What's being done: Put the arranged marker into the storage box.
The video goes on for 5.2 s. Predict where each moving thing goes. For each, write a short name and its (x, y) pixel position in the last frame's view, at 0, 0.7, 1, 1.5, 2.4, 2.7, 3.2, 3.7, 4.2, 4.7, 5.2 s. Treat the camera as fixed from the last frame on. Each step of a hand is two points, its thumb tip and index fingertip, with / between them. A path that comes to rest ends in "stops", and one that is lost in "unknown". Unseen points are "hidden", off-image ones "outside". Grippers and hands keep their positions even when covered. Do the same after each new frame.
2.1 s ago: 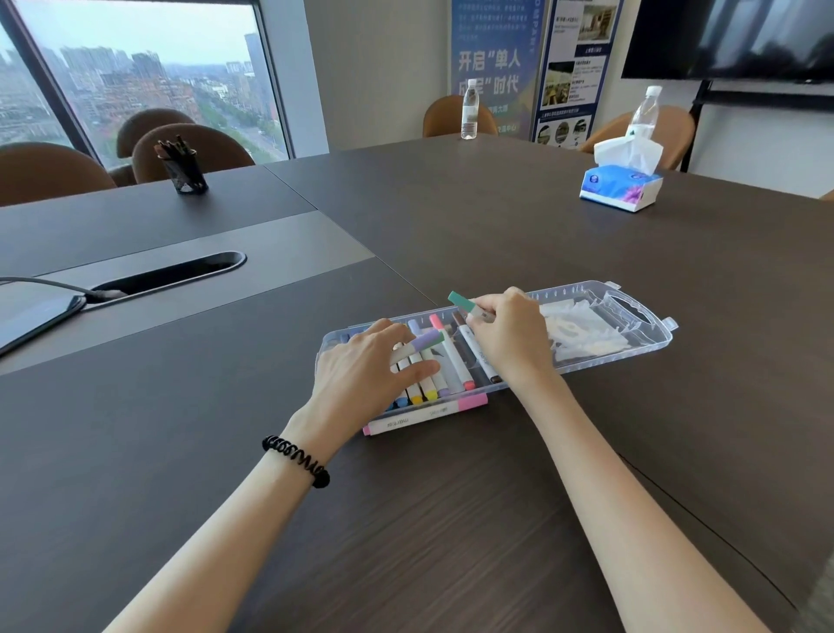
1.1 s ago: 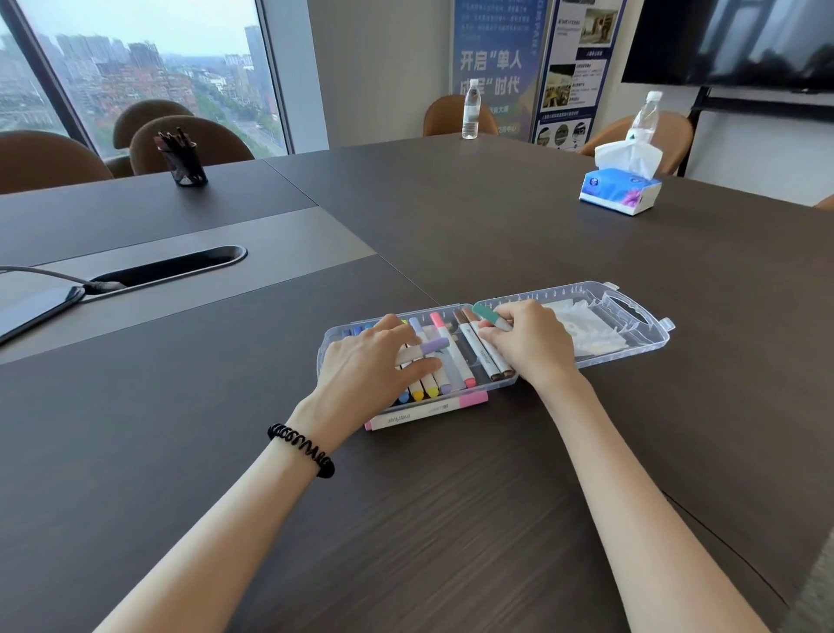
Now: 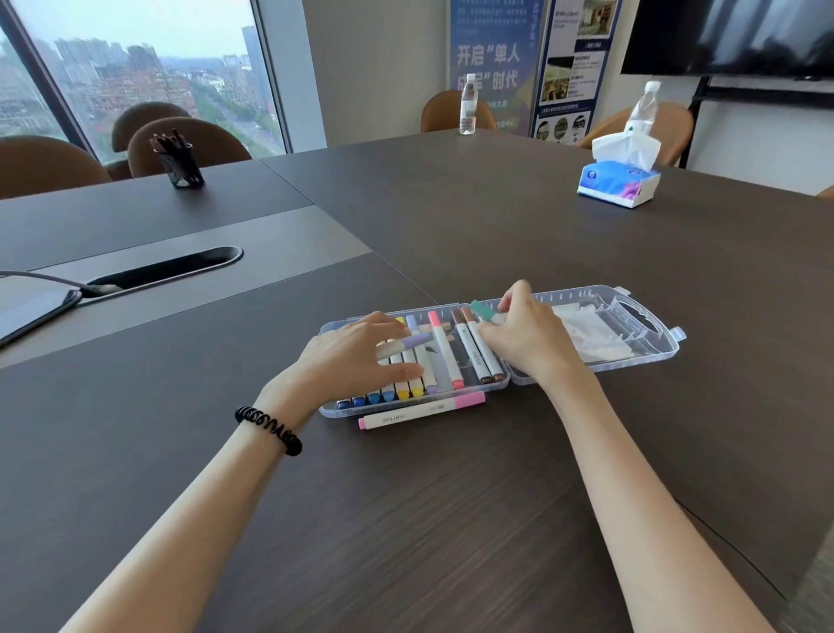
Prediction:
teal-capped marker: (496, 320) (454, 309) (501, 309) (503, 340) (492, 339) stops
green-capped marker: hidden (372, 320) (360, 315) (368, 321) (420, 323) (384, 303) (374, 302) (380, 307) (387, 316) (377, 320) (371, 328)
lavender-capped marker: (395, 347) hidden hidden hidden (430, 361) (424, 366) stops
pink-capped marker: (422, 411) (422, 411) (422, 411) (422, 411) (422, 411) (422, 411) (422, 411) (422, 411) (418, 411) (430, 417) (491, 344)
left hand: (424, 361)/(415, 331) (379, 316)/(362, 330) (364, 311)/(352, 326) (376, 314)/(363, 334) (419, 319)/(413, 328) (391, 300)/(388, 326) (385, 296)/(377, 327) (391, 302)/(378, 336) (396, 308)/(394, 338) (390, 313)/(395, 337) (377, 323)/(386, 351)
right hand: (483, 321)/(502, 311) (449, 320)/(441, 316) (511, 314)/(492, 310) (499, 329)/(496, 329) (497, 316)/(495, 311) (445, 329)/(451, 326) (421, 353)/(421, 330) (425, 363)/(422, 320) (417, 410)/(418, 396) (429, 410)/(425, 403) (487, 347)/(480, 347)

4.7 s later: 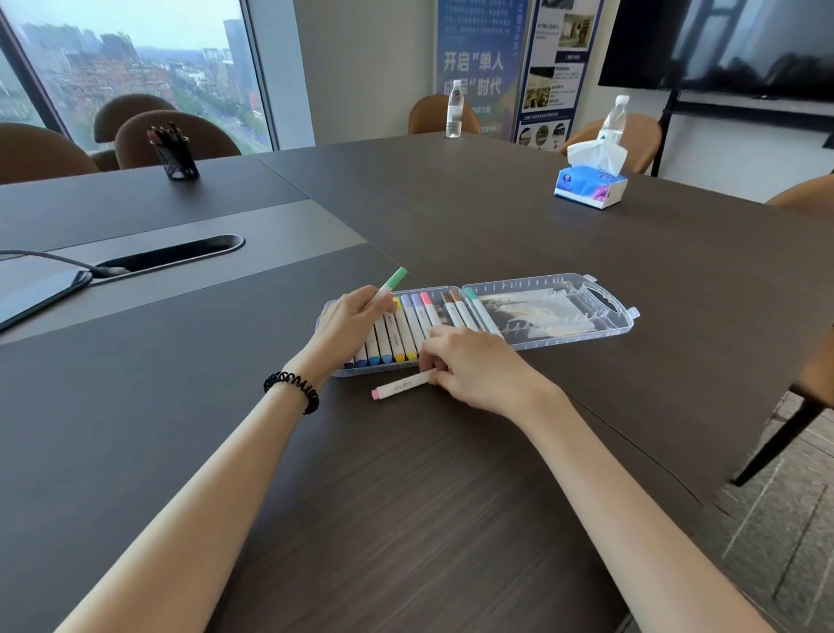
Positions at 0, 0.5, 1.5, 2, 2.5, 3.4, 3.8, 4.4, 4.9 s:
green-capped marker: (378, 295) (373, 309) (354, 311) (360, 308) (378, 307) (547, 348) (530, 350) stops
pink-capped marker: (424, 378) (479, 315) (434, 354) (440, 355) (448, 355) stops
left hand: (390, 289)/(393, 312) (378, 297)/(385, 323) (363, 302)/(378, 323) (364, 299)/(370, 325) (380, 288)/(373, 323) (488, 319)/(470, 341) (513, 338)/(496, 311) (501, 334)/(484, 290) (443, 348)/(449, 322)
right hand: (424, 370)/(420, 365) (474, 314)/(468, 313) (414, 348)/(419, 321) (417, 342)/(423, 309) (426, 339)/(429, 312) (538, 337)/(528, 320) (538, 338)/(528, 319) (538, 337)/(528, 321) (474, 336)/(468, 314)

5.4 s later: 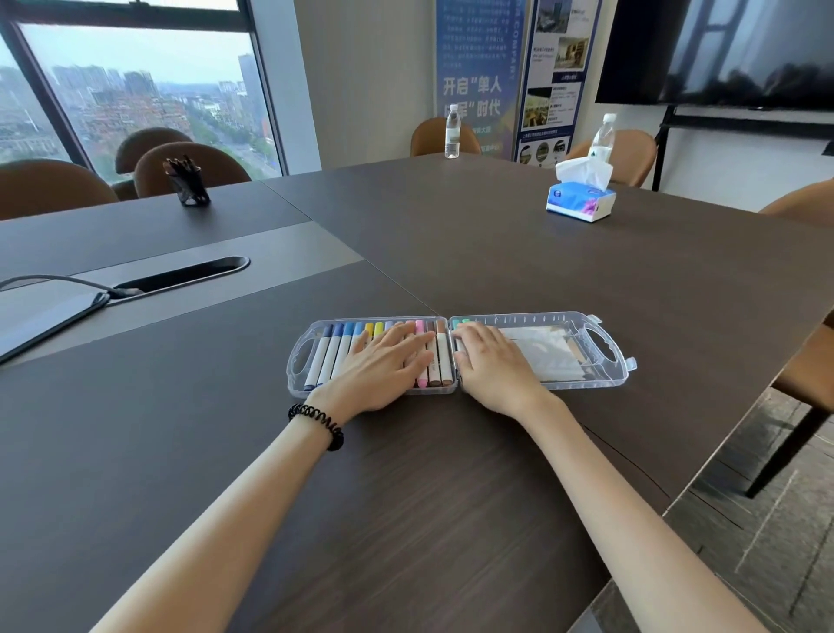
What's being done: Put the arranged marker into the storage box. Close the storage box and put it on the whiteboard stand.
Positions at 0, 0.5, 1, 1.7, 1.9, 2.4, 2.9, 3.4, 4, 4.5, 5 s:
clear plastic marker case: (455, 352) (454, 353) (453, 351) (413, 312) (400, 304) (412, 311) (410, 303) (403, 299) (410, 312) (410, 317) (421, 317)
left hand: (426, 350)/(432, 325) (315, 335)/(287, 328) (307, 344)/(294, 344) (311, 230)/(324, 237) (318, 226)/(338, 222) (320, 204)/(378, 216) (364, 237)/(374, 230) (343, 208)/(358, 244) (355, 213)/(360, 249) (350, 223)/(359, 252) (381, 262)/(379, 298)
right hand: (456, 349)/(453, 330) (538, 343)/(568, 326) (545, 350)/(570, 332) (526, 204)/(514, 202) (473, 202)/(463, 183) (426, 232)/(469, 212) (458, 217)/(453, 224) (452, 220)/(440, 242) (463, 203)/(446, 227) (467, 208)/(447, 248) (501, 243)/(466, 260)

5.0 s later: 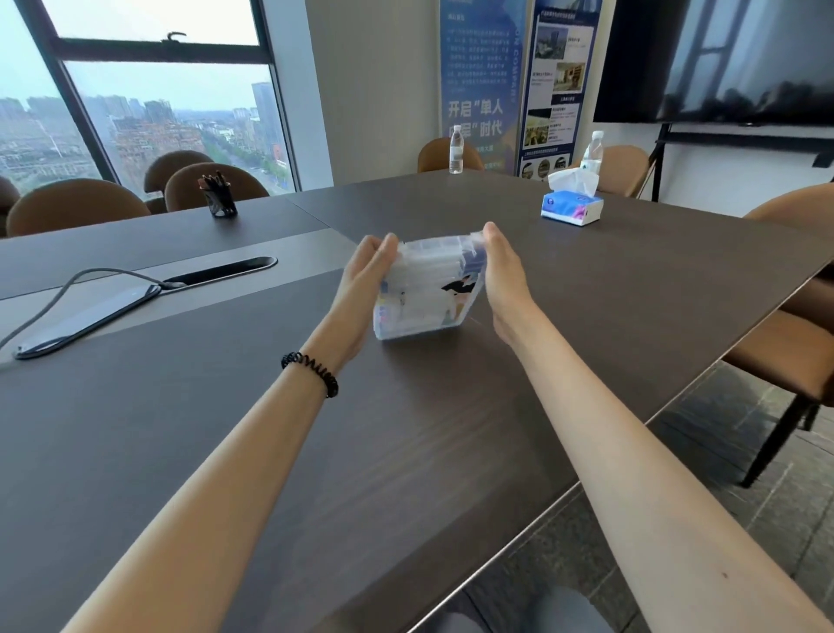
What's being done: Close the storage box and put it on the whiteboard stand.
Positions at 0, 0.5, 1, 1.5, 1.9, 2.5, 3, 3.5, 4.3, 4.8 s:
clear plastic marker case: (427, 286) (429, 249) (440, 198) (776, 49) outside hidden hidden hidden hidden hidden
left hand: (398, 237)/(395, 265) (393, 210)/(400, 238) (398, 157)/(419, 173) outside/(754, 24) outside unknown
right hand: (489, 225)/(463, 241) (482, 195)/(463, 227) (460, 208)/(473, 191) (823, 43)/outside outside unknown

